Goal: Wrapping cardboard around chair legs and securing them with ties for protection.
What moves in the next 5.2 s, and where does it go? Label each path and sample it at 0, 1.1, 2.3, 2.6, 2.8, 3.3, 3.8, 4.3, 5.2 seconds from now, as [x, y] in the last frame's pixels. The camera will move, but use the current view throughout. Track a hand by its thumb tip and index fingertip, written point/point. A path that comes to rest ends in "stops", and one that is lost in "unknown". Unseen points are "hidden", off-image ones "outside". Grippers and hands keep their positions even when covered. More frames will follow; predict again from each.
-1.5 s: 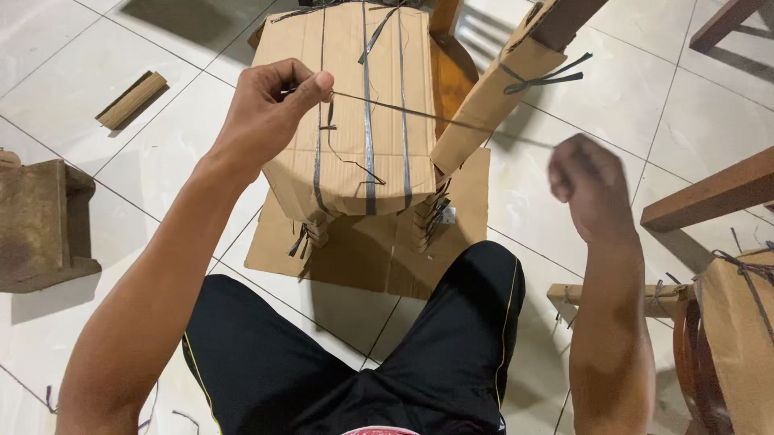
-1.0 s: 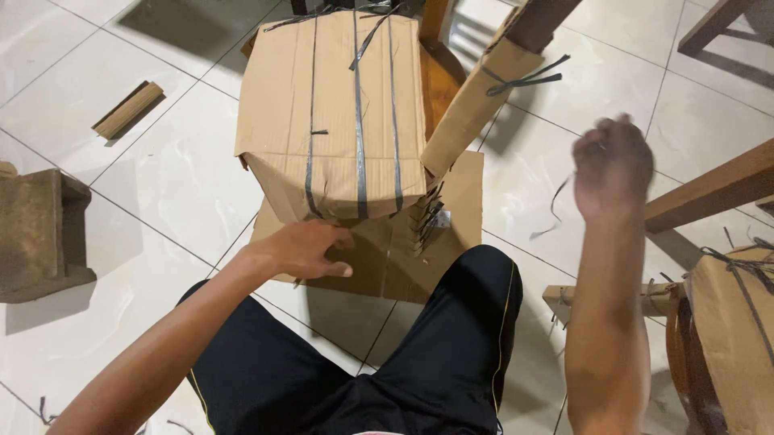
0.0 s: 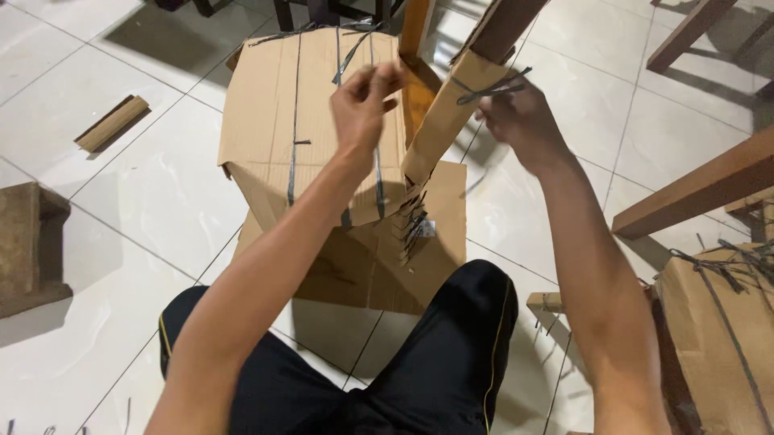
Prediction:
black plastic tie strip: [481, 151] [426, 144] [465, 142] [465, 128] [461, 133] [451, 131] [448, 126] [436, 127] [459, 132]
left hand: [393, 72]/[396, 77] [473, 186]/[476, 178] [444, 125]/[450, 136] [405, 119]/[432, 138] [405, 94]/[415, 123] [406, 88]/[400, 116] [406, 87]/[400, 114] [446, 161]/[458, 170] [455, 132]/[459, 127]
right hand: [480, 99]/[479, 104] [452, 155]/[444, 141] [487, 147]/[481, 151] [522, 134]/[516, 139] [523, 129]/[516, 135] [472, 144]/[465, 127] [471, 135]/[470, 132] [447, 133]/[444, 125] [469, 136]/[469, 133]

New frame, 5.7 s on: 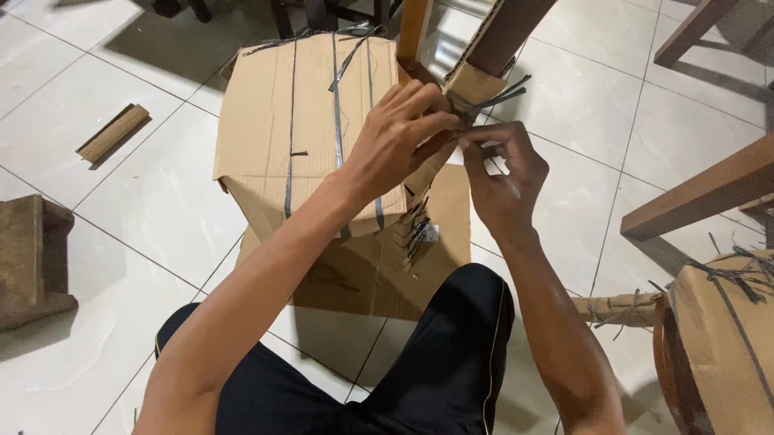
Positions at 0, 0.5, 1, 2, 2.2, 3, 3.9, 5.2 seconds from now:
black plastic tie strip: [462, 132] [469, 136] [473, 134] [468, 125] [469, 122] [453, 148] stops
bunch of black plastic tie strips: hidden hidden hidden hidden hidden outside outside [185, 320]
left hand: [459, 136]/[458, 127] [469, 136]/[465, 125] [467, 131]/[468, 130] [456, 125]/[463, 123] [456, 125]/[452, 120] [358, 162]/[365, 152] [112, 392]/[99, 387] [202, 333]/[195, 336]
right hand: [463, 144]/[471, 141] [466, 146]/[471, 141] [481, 137]/[482, 141] [474, 127]/[472, 131] [475, 128]/[482, 131] [464, 197]/[459, 197] [223, 340]/[219, 336] [266, 348]/[267, 342]

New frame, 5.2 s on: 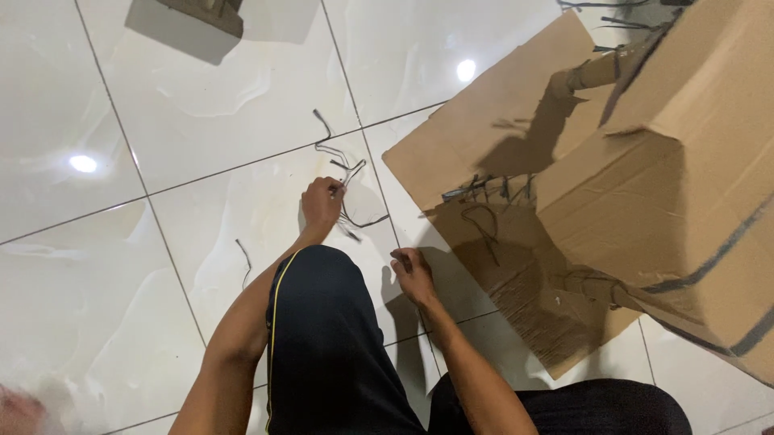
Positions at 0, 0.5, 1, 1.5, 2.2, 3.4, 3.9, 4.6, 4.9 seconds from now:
black plastic tie strip: [343, 179] [371, 172] [535, 385] outside outside outside outside outside outside
bunch of black plastic tie strips: [341, 167] [364, 223] [364, 223] hidden hidden hidden hidden hidden hidden
left hand: [346, 190]/[339, 187] [370, 191]/[372, 195] [518, 383]/[507, 376] outside outside outside outside outside outside
right hand: [393, 260]/[394, 253] [435, 259]/[422, 258] [595, 378]/[586, 366] outside outside outside outside outside outside

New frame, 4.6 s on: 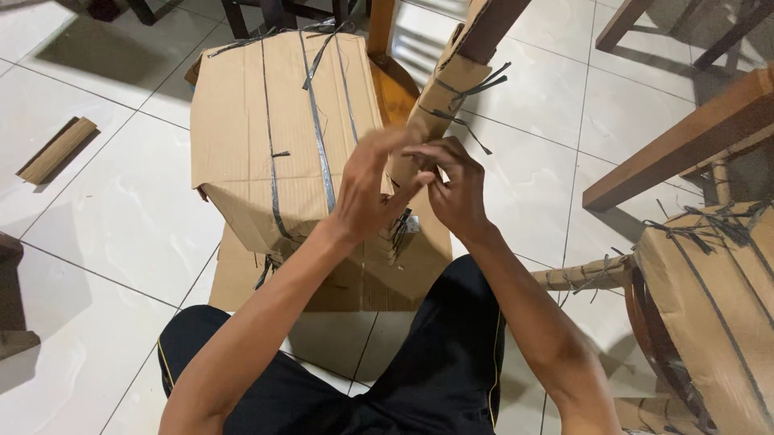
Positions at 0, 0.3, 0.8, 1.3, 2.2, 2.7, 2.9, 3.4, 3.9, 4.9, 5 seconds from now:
black plastic tie strip: [417, 161] [423, 152] [399, 161] [443, 152] [423, 130] [418, 128] [419, 129] [411, 138] [413, 142] [441, 136] [438, 133]
left hand: [429, 166]/[423, 135] [419, 151]/[419, 147] [354, 142]/[354, 130] [431, 136]/[420, 147] [354, 99]/[368, 119] [352, 85]/[346, 107] [351, 94]/[344, 116] [357, 133]/[369, 152] [458, 160]/[454, 156] [428, 138]/[430, 132] [427, 136]/[429, 132]
right hand: [419, 158]/[413, 151] [423, 155]/[419, 150] [425, 155]/[422, 153] [442, 146]/[444, 150] [482, 141]/[461, 140] [474, 141]/[456, 141] [440, 145]/[432, 137] [429, 142]/[423, 136] [420, 151]/[424, 140] [439, 121]/[446, 121] [437, 124]/[441, 126]

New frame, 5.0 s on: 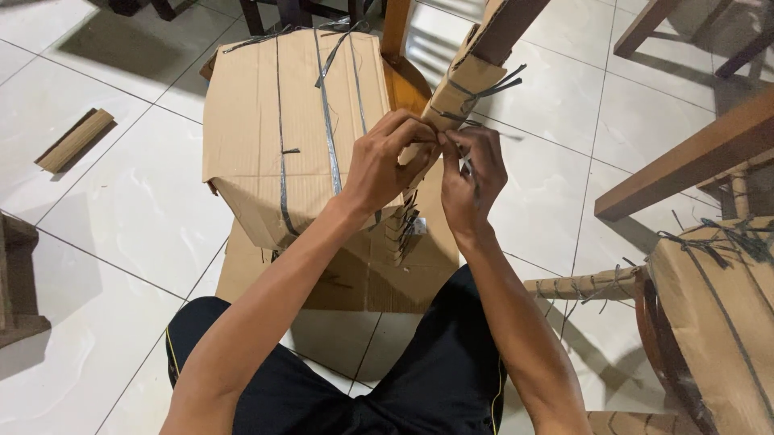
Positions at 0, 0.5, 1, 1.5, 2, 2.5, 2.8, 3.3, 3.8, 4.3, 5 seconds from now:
cardboard-wrapped wooden chair: [312, 132] [312, 132] [312, 132] [312, 132] [312, 132] [312, 132] [312, 132] [312, 132] [314, 145] [311, 158] [358, 168]
black plastic tie strip: [443, 140] [435, 145] [442, 142] [440, 140] [433, 140] [435, 137] [440, 140] [453, 154] stops
left hand: [432, 143]/[434, 139] [425, 140]/[428, 135] [435, 146]/[425, 141] [437, 146]/[430, 149] [424, 150]/[427, 145] [425, 146]/[430, 140] [422, 148]/[419, 137] [233, 178]/[192, 156] [306, 273]/[297, 256] [318, 280]/[310, 258] [213, 263]/[207, 247]
right hand: [441, 130]/[446, 133] [434, 146]/[435, 142] [441, 144]/[439, 146] [440, 148]/[437, 149] [421, 144]/[433, 140] [427, 143]/[436, 138] [453, 136]/[451, 140] [414, 229]/[433, 213] [388, 248]/[400, 242] [357, 259]/[362, 251] [385, 283]/[408, 281]

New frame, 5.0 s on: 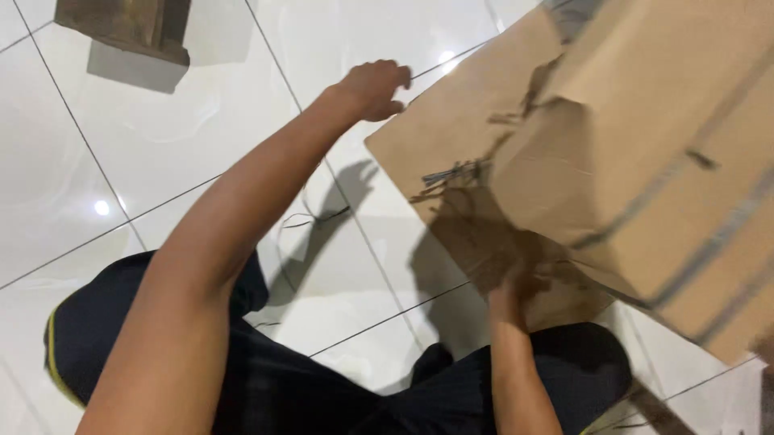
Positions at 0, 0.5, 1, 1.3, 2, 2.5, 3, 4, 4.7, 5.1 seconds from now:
cardboard-wrapped wooden chair: [683, 163] [757, 134] stops
bunch of black plastic tie strips: [308, 220] [315, 163] [376, 138] [504, 84] outside hidden hidden outside hidden hidden
gray-black plastic tie strip: hidden hidden hidden hidden hidden hidden hidden outside [686, 401] outside
left hand: [398, 110]/[405, 87] [326, 153]/[344, 135] [377, 154]/[378, 154] [425, 147]/[423, 157] [358, 131]/[362, 135] outside/[770, 98] outside outside outside outside
right hand: [526, 264]/[545, 278] [330, 200]/[328, 181] [411, 157]/[413, 155] [537, 94]/[532, 98] outside outside outside outside outside outside

